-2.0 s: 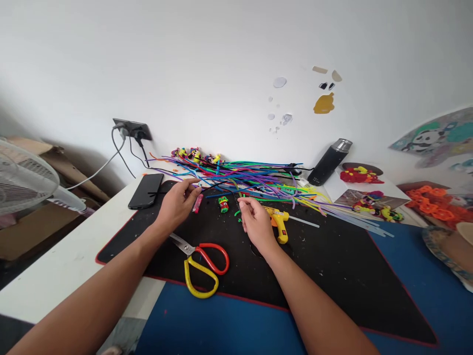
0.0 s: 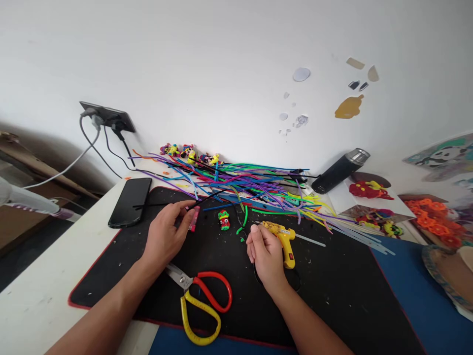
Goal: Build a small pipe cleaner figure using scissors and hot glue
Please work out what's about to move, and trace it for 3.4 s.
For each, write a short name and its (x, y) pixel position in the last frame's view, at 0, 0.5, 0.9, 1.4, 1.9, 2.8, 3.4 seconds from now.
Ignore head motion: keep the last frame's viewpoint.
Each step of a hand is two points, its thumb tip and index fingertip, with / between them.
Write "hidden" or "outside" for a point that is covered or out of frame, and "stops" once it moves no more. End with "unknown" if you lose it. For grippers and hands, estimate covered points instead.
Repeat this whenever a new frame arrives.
left hand: (192, 211)/(193, 204) (192, 211)/(193, 204) (188, 211)/(191, 209) (188, 210)/(192, 210) (191, 212)/(193, 217) (223, 231)/(223, 206) (224, 226)/(227, 211)

